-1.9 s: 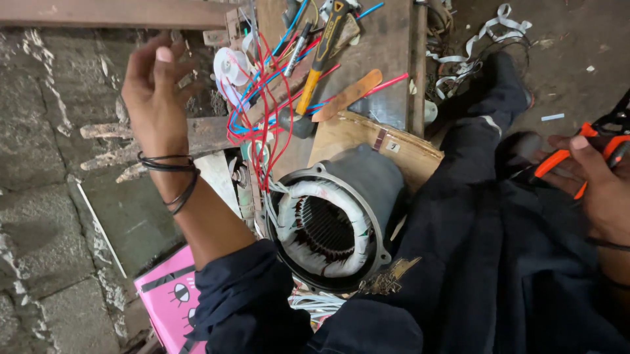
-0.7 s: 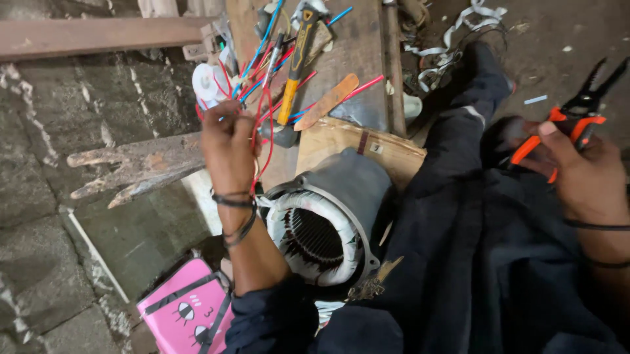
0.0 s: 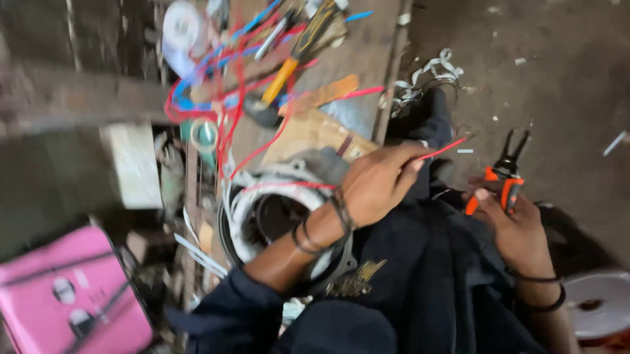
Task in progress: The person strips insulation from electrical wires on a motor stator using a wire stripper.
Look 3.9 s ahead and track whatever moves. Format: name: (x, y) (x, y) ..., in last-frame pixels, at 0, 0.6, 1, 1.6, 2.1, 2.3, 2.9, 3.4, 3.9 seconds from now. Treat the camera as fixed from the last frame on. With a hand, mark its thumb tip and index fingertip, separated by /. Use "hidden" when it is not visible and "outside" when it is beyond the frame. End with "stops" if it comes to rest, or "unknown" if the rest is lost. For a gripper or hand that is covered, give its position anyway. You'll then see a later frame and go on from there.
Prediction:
orange-handled wire stripper: (502, 177) (489, 178) (461, 123) (455, 179) (448, 236) (448, 230) (411, 185) (495, 184) (460, 182)
red stator lead wire: (330, 187) (358, 192) (357, 179) (306, 281) (330, 295) (325, 300) (278, 224) (330, 186) (328, 172)
left hand: (419, 164)/(424, 152) (445, 185)/(441, 182) (431, 182)/(431, 175) (348, 275)/(335, 267) (360, 296)/(362, 274) (349, 299)/(356, 275) (350, 184)/(354, 167) (422, 149)/(416, 145) (425, 121)/(418, 114)
right hand: (482, 193)/(475, 183) (484, 192)/(483, 186) (487, 175)/(479, 158) (468, 186)/(467, 180) (446, 236)/(452, 241) (446, 237)/(451, 235) (399, 190)/(403, 182) (483, 193)/(475, 188) (449, 198)/(451, 189)

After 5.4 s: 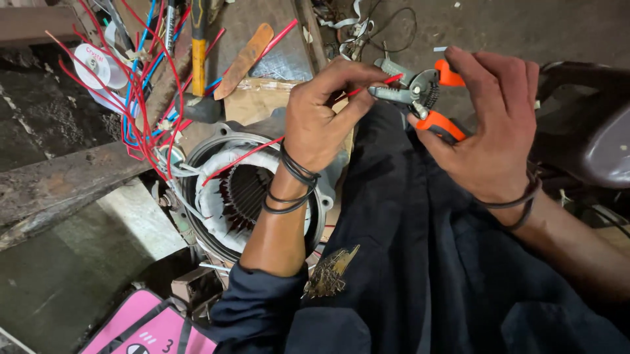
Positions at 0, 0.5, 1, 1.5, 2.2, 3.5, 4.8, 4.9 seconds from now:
orange-handled wire stripper: (429, 94) (432, 92) (430, 92) (429, 93) (422, 94) (424, 93) (483, 86) (469, 101)
left hand: (368, 95)/(378, 77) (366, 99)/(373, 77) (359, 102)/(368, 82) (360, 100)/(367, 82) (363, 96)/(365, 84) (370, 77)/(374, 71) (358, 55)/(351, 40) (375, 64)/(361, 35)
right hand: (422, 116)/(455, 60) (428, 111)/(456, 58) (434, 116)/(457, 65) (434, 115)/(455, 68) (430, 116)/(448, 65) (418, 117)/(443, 60) (515, 74)/(474, 61) (513, 85)/(474, 80)

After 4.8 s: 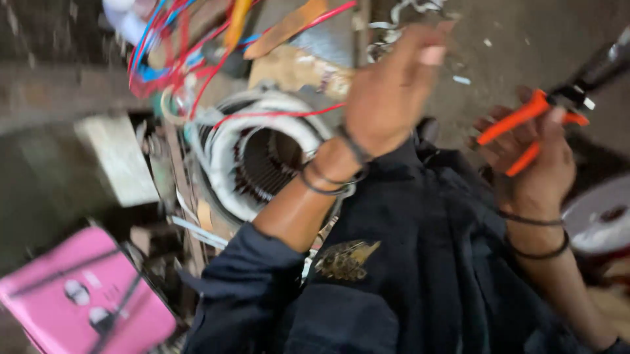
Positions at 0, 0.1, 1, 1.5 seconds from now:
orange-handled wire stripper: (551, 110) (529, 123) (225, 114) (229, 135)
red stator lead wire: (325, 110) (327, 116) (273, 124) (222, 148)
left hand: (441, 53)/(435, 38) (449, 67)/(443, 37) (311, 127)/(273, 109) (215, 171)/(197, 176)
right hand: (564, 112)/(523, 94) (558, 123)/(518, 112) (282, 98)/(278, 63) (437, 107)/(437, 83)

